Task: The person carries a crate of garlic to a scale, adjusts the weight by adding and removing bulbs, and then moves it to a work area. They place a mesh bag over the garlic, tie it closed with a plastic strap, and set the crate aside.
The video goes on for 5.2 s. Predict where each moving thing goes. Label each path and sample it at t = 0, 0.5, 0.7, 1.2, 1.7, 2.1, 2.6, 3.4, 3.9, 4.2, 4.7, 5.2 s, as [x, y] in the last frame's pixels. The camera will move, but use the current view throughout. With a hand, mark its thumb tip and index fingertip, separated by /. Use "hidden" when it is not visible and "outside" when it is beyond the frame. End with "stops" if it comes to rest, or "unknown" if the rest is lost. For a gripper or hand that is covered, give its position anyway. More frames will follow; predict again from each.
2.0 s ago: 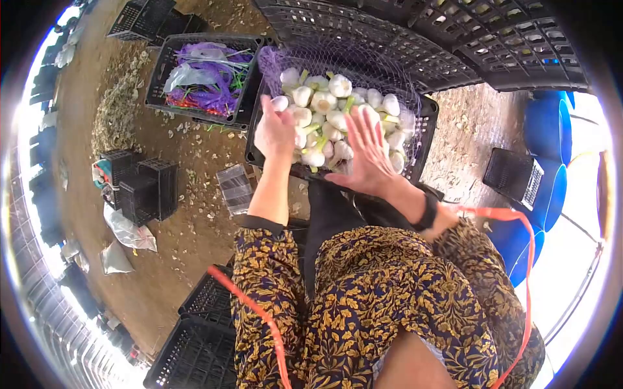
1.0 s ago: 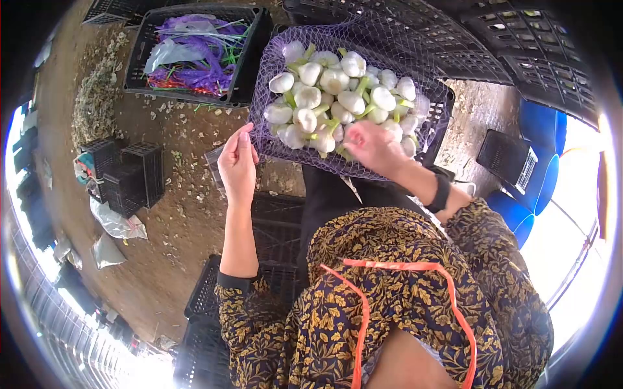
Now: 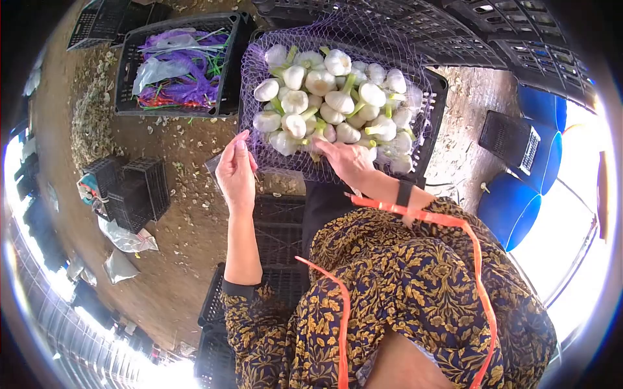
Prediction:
purple mesh bag: [333, 97] [322, 89] [325, 75] [322, 85] [314, 95] [343, 109] [316, 103] [352, 95] [352, 106] [352, 99] [353, 71] [342, 134]
left hand: [241, 141]/[248, 131] [207, 133]/[209, 124] [223, 114]/[234, 105] [277, 155]/[226, 110] [258, 98]/[268, 85] [282, 122]/[292, 110] [238, 119]/[255, 108] [316, 112]/[320, 103] [317, 115]/[321, 108] [317, 116]/[321, 108] [328, 135]/[328, 120] [334, 129]/[340, 120]
right hand: [326, 161]/[318, 143] [410, 146]/[407, 124] [327, 116]/[311, 61] [302, 103]/[302, 103] [331, 159]/[347, 106] [316, 159]/[328, 156] [310, 134]/[304, 107] [381, 89]/[380, 84] [352, 146]/[353, 134] [349, 120]/[352, 120] [306, 138]/[308, 134] [361, 111]/[376, 54]

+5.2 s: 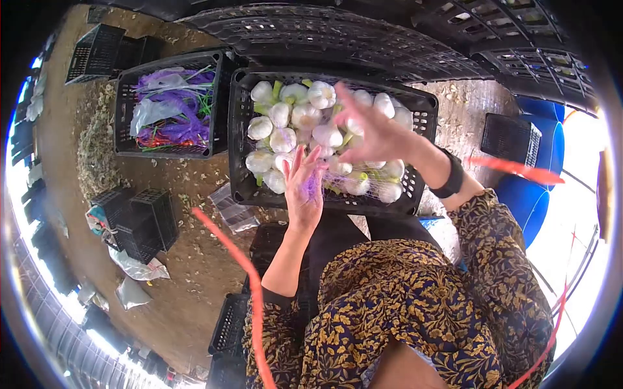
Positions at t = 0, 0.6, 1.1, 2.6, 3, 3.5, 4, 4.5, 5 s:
purple mesh bag: [326, 175] [326, 156] [323, 162] [327, 161] [331, 118] [314, 153] [313, 174] [322, 171] [331, 164]
left hand: [319, 169]/[325, 159] [328, 158]/[325, 136] [322, 151]/[323, 139] [309, 153]/[284, 128] [328, 161]/[282, 131] [349, 154]/[306, 131] [326, 133]/[295, 115] [323, 130]/[305, 111] [323, 134]/[311, 111]
right hand: [344, 149]/[352, 86] [309, 147]/[309, 141] [338, 160]/[336, 138] [309, 156]/[297, 144] [311, 118]/[313, 139] [310, 162]/[297, 146] [312, 164]/[298, 150] [316, 169]/[305, 156] [392, 154]/[389, 122]

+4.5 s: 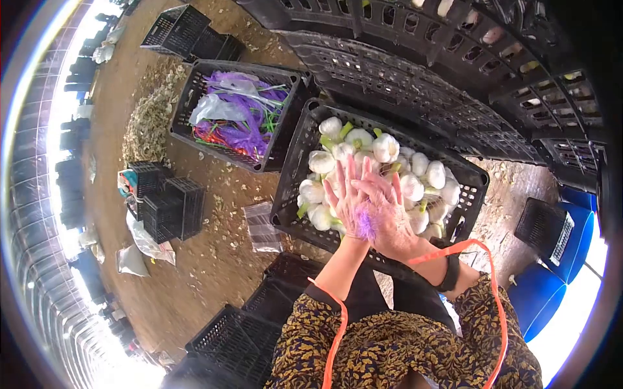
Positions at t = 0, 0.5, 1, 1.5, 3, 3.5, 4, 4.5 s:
purple mesh bag: [366, 222] [376, 218] [377, 215] [381, 220] [390, 186] [392, 191] [394, 195] [383, 222]
orange plastic strap: [494, 282] [494, 282] [327, 301] [348, 323] [322, 167] [327, 168] [322, 171] [394, 165]
left hand: [379, 182]/[367, 159] [377, 186]/[372, 161] [374, 185]/[371, 163] [374, 187]/[374, 165] [376, 193]/[374, 175] [378, 190]/[374, 177] [380, 193]/[376, 175] [385, 204]/[388, 179]
right hand: [362, 218]/[355, 203] [438, 224]/[443, 191] unknown

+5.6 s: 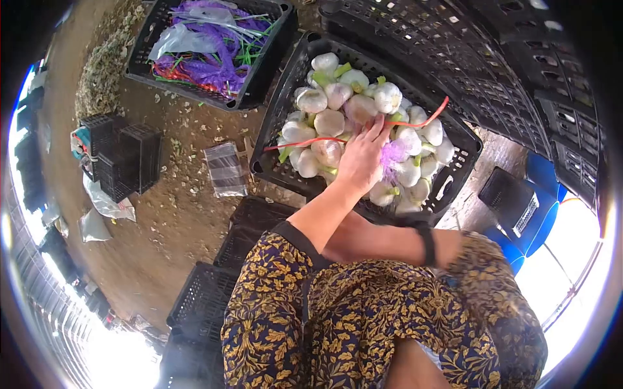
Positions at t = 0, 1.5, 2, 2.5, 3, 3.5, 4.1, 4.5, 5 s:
purple mesh bag: [393, 156] [401, 155] [395, 157] [386, 183] [378, 168] [401, 155] [397, 166] [392, 177] [391, 178]
orange plastic strap: [355, 136] [388, 129] [378, 124] [379, 93] [399, 150] [387, 129] [354, 138] [381, 133] [331, 132]
left hand: [374, 152]/[388, 124] [379, 157]/[383, 131] [383, 155]/[386, 128] [378, 160]/[392, 135] [381, 157]/[387, 129] [381, 152]/[383, 129] [376, 156]/[386, 128] [382, 161]/[393, 138] [380, 165]/[387, 143]
right hand: [321, 244]/[311, 227] [298, 184]/[304, 177] [353, 218]/[356, 208] [372, 76]/[370, 84] [413, 184]/[413, 188] [297, 158]/[295, 142] [406, 118]/[416, 129] [365, 76]/[359, 89] [321, 110]/[328, 112]

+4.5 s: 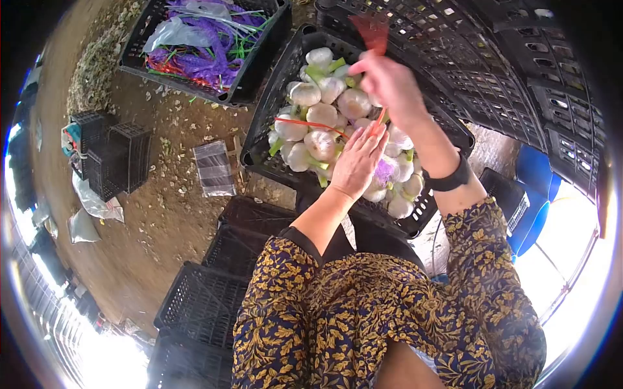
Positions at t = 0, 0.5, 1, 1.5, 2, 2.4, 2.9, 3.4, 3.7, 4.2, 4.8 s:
purple mesh bag: [386, 170] [384, 172] [387, 170] [393, 158] [391, 166] [385, 173] [380, 163] [389, 162] stops
orange plastic strap: [375, 124] [323, 125] [311, 120] [327, 130] [335, 111] [308, 101] [404, 110] [401, 110] [404, 109] [389, 93] [356, 122]
left hand: [375, 154]/[387, 131] [373, 159]/[380, 137] [376, 157]/[385, 134] [371, 151]/[381, 124] [376, 151]/[379, 136] [376, 156]/[384, 131] [366, 151]/[375, 143] [366, 142]/[375, 131] [379, 133]/[374, 131] [371, 130]/[368, 130] [375, 130]/[374, 133]
right hand: [360, 67]/[354, 80] [315, 102]/[321, 104] [341, 128]/[344, 118] [391, 206]/[388, 212] [335, 119]/[335, 114] [309, 111]/[313, 110] [402, 97]/[397, 109] [401, 99]/[396, 107] [403, 98]/[397, 107] [401, 90]/[401, 98] [386, 134]/[385, 127]

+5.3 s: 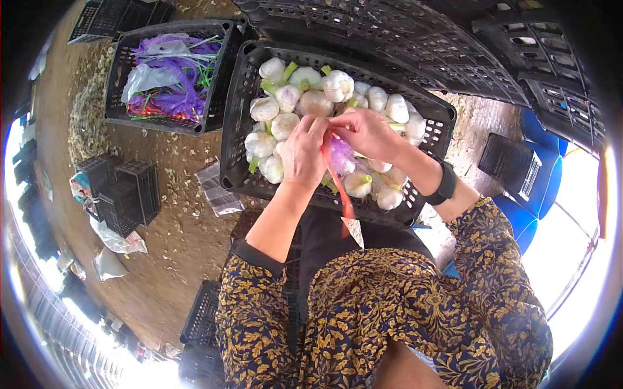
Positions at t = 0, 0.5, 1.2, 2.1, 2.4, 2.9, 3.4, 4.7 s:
orange plastic strap: [331, 156] [330, 165] [293, 155] [325, 142] [333, 131] [333, 142] [336, 148] [332, 149]
left hand: [327, 137]/[328, 129] [324, 140]/[324, 137] [312, 129]/[325, 142] [320, 125]/[326, 132] [335, 141]/[331, 137] [329, 135]/[326, 137] [325, 145]/[322, 141] [324, 151]/[320, 149]
right hand: [334, 128]/[331, 125] [334, 134]/[337, 132] [341, 131]/[348, 124] [349, 132]/[349, 127] [338, 135]/[333, 128] [342, 136]/[340, 130] [336, 138]/[334, 136] [337, 133]/[341, 128]

